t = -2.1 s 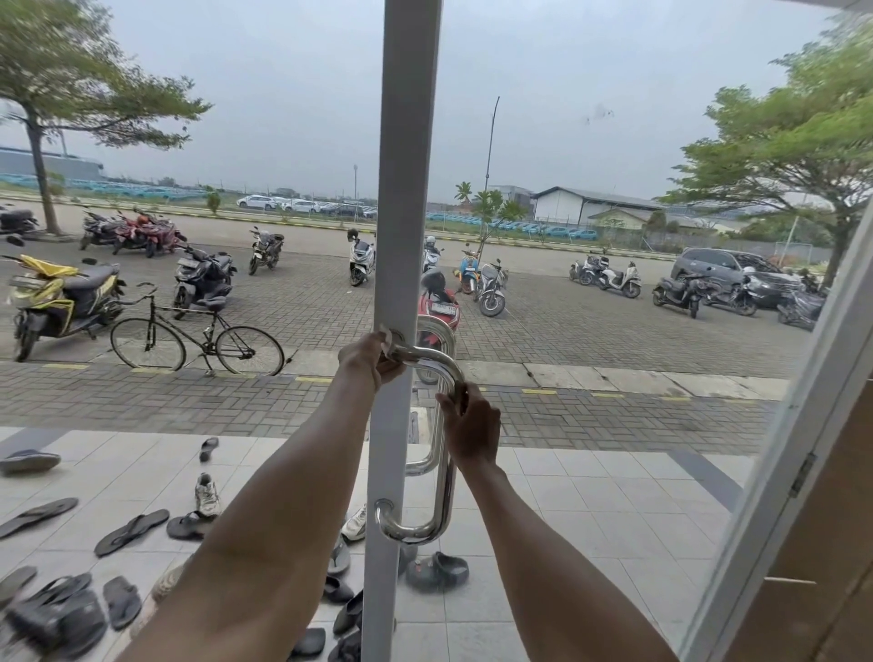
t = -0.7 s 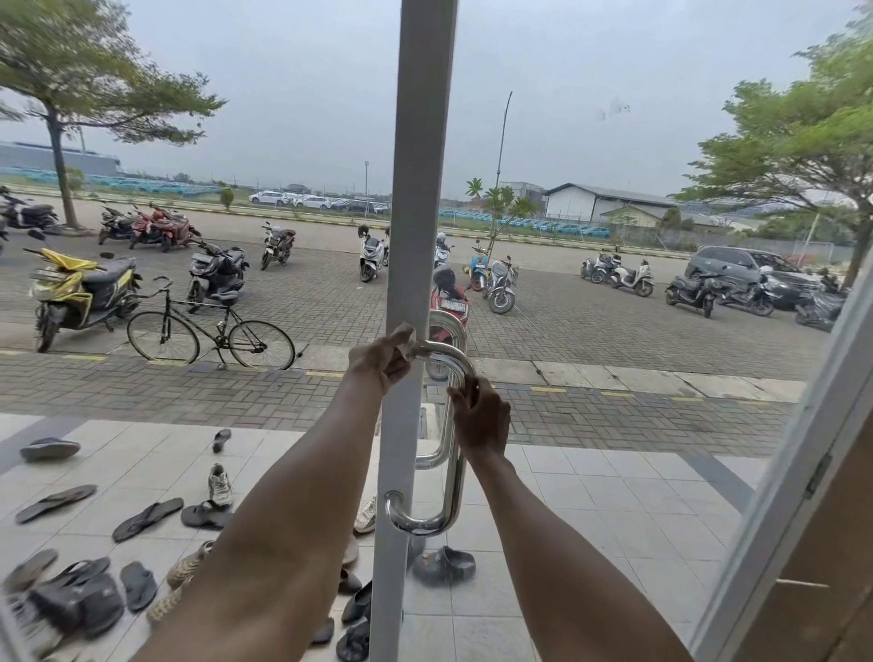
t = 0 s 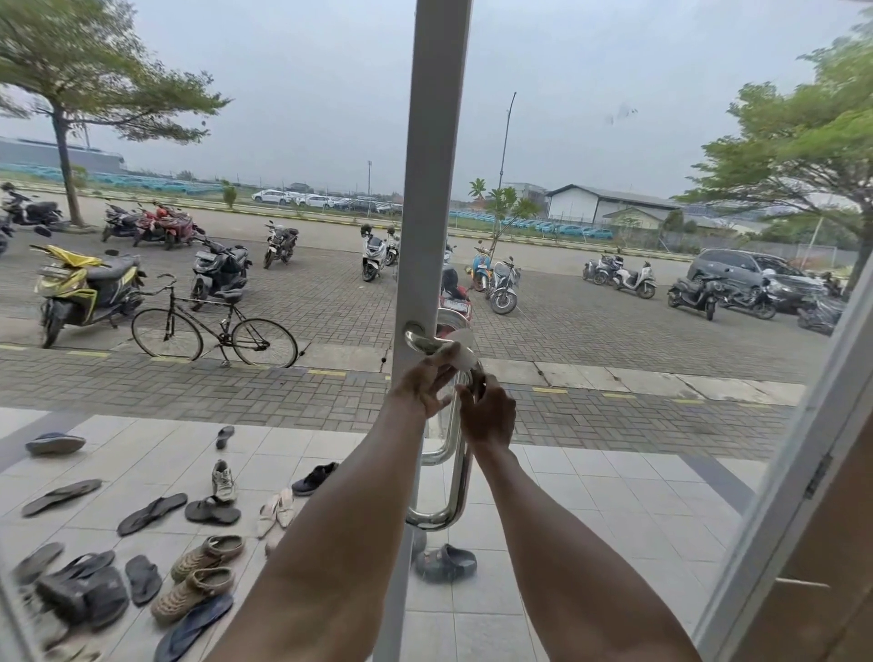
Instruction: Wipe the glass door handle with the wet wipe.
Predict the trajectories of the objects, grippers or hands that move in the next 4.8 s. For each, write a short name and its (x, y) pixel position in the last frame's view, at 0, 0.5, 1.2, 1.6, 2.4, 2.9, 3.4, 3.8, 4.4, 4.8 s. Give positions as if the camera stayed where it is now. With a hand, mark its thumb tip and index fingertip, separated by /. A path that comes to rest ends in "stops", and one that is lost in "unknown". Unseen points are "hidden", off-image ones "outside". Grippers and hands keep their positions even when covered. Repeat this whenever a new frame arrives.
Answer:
white wet wipe: (456, 355) (442, 350) (420, 331) (425, 343) (454, 355) (472, 362) (482, 380) (464, 367) (453, 392) (462, 388)
left hand: (458, 347)/(461, 351) (444, 331)/(438, 348) (421, 323)/(411, 325) (435, 327)/(417, 337) unknown
right hand: (461, 383)/(471, 386) (458, 385)/(469, 390) (460, 385)/(470, 386) (460, 385)/(470, 390) (459, 386)/(469, 389) (466, 390)/(470, 390) (480, 378)/(491, 373) (471, 368)/(477, 365) (463, 386)/(468, 399) (467, 372)/(487, 379)

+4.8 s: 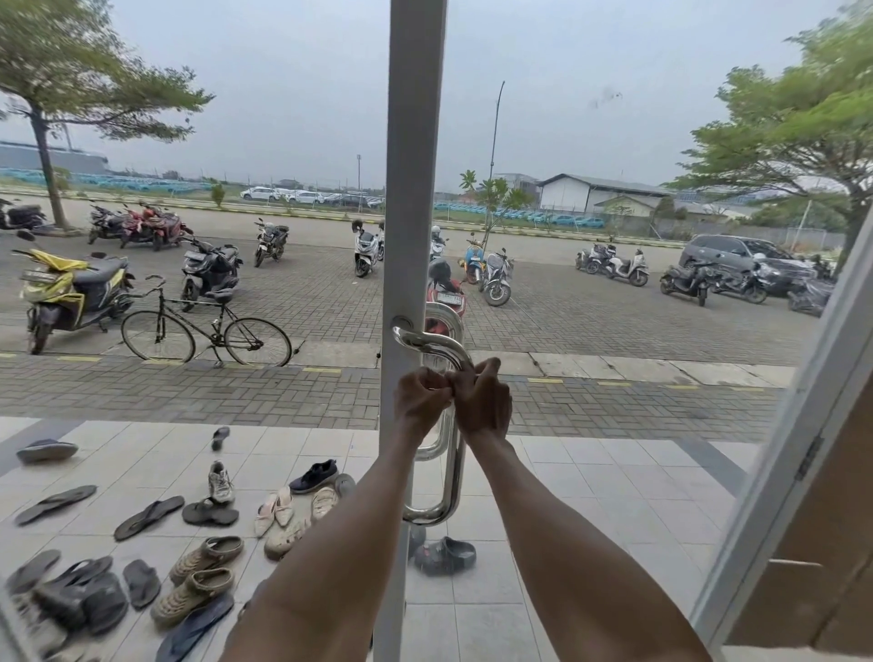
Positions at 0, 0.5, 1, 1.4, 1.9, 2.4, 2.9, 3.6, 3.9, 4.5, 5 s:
white wet wipe: (452, 382) (461, 379) (465, 386) (463, 390) (464, 388) (462, 405) (460, 427) (459, 418) (458, 425) (459, 452) (462, 450)
left hand: (453, 397)/(450, 390) (459, 392)/(456, 374) (471, 393)/(473, 378) (474, 383)/(472, 370) (469, 395)/(475, 377) (473, 414)/(464, 408) (472, 440)/(466, 429) (467, 427)/(467, 419) (468, 433)/(466, 426) (469, 456)/(462, 446) (472, 458)/(465, 447)
right hand: (456, 366)/(477, 372) (461, 370)/(463, 384) (474, 388)/(471, 374) (472, 376)/(494, 359) (483, 357)/(493, 342) (437, 354)/(449, 339) (437, 359)/(451, 354) (447, 358)/(453, 357) (448, 359)/(455, 358) (451, 362)/(458, 364) (450, 365)/(458, 365)

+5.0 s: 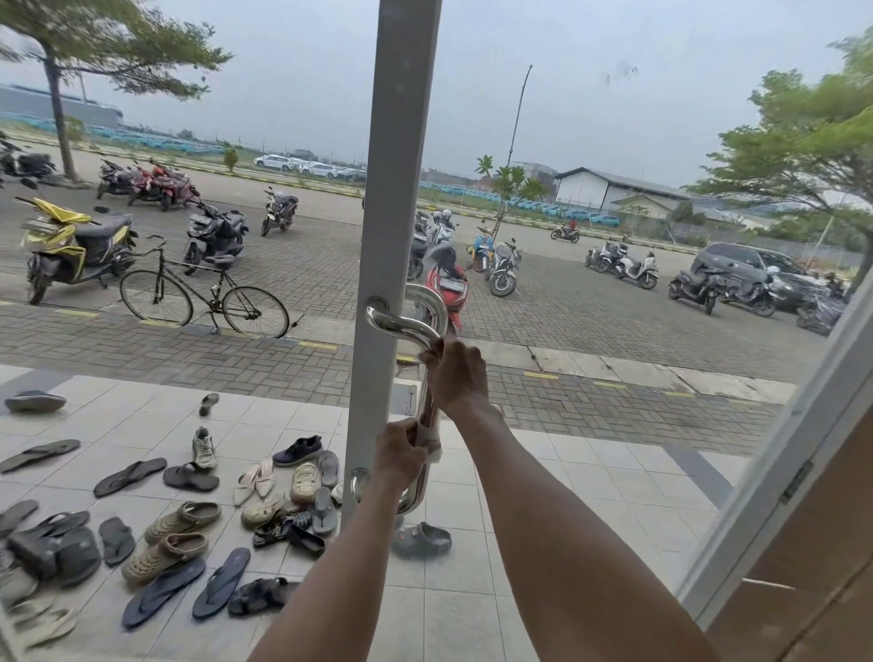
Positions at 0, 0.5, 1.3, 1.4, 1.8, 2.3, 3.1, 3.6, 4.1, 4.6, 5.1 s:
white wet wipe: (428, 442) (414, 485) (416, 482) (414, 493) (402, 496) (386, 501) (363, 488) stops
left hand: (438, 452)/(433, 439) (419, 498)/(422, 492) (426, 496)/(420, 479) (419, 504)/(419, 487) (396, 510)/(404, 495) (377, 509)/(387, 505) (373, 497)/(372, 508) (355, 483)/(362, 501) (357, 498)/(366, 500) (367, 476)/(364, 496) (370, 484)/(360, 497)

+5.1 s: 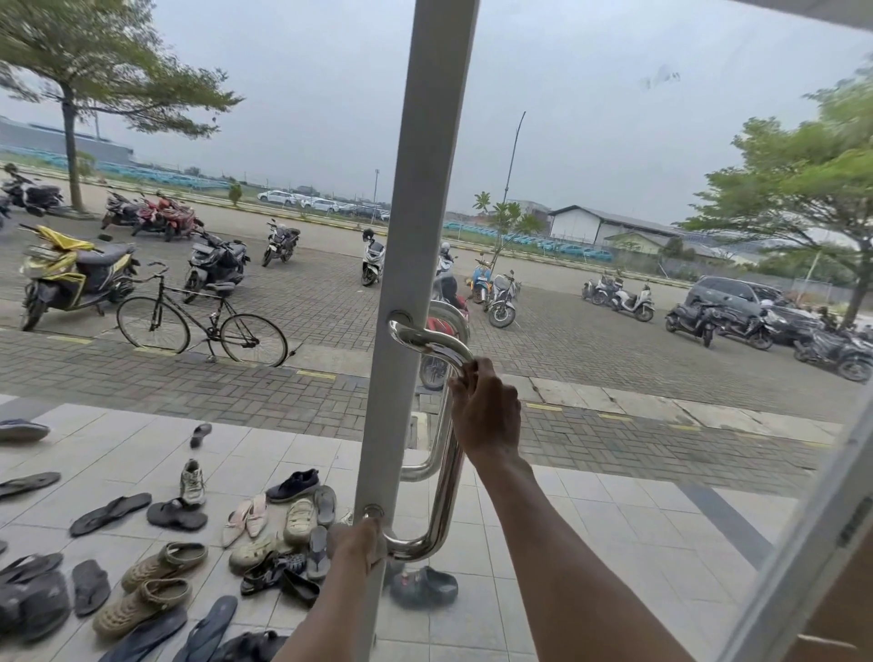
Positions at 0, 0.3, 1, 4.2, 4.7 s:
white wet wipe: (371, 530) (375, 515) (386, 529) hidden (465, 428)
left hand: (385, 523)/(373, 539) (376, 515)/(365, 522) (372, 506)/(389, 522) unknown
right hand: (453, 376)/(465, 371) (451, 375)/(463, 373) (451, 376)/(464, 369) (452, 381)/(463, 373) (487, 441)/(488, 446)

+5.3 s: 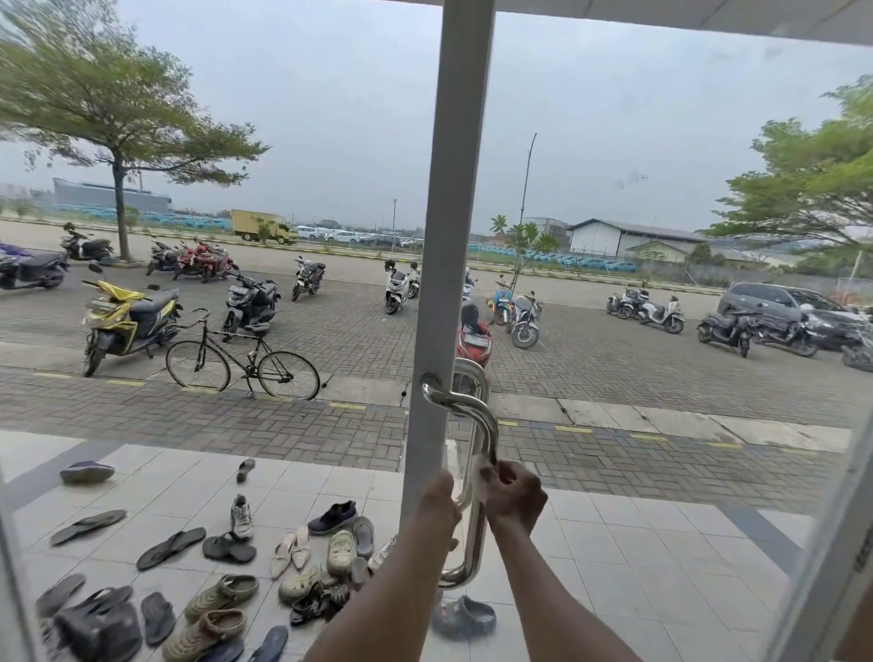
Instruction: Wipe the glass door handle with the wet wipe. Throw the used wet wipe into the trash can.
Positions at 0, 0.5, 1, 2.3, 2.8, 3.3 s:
white wet wipe: (472, 478) (479, 454) (485, 447) (368, 483) (326, 475) outside
left hand: (452, 472)/(459, 494) (486, 457)/(481, 453) (479, 450)/(481, 453) (371, 478)/(377, 481) (319, 511)/(325, 507) outside
right hand: (483, 456)/(488, 467) (485, 451)/(490, 449) (484, 449)/(487, 445) (412, 399)/(413, 405) (343, 468)/(335, 457) outside

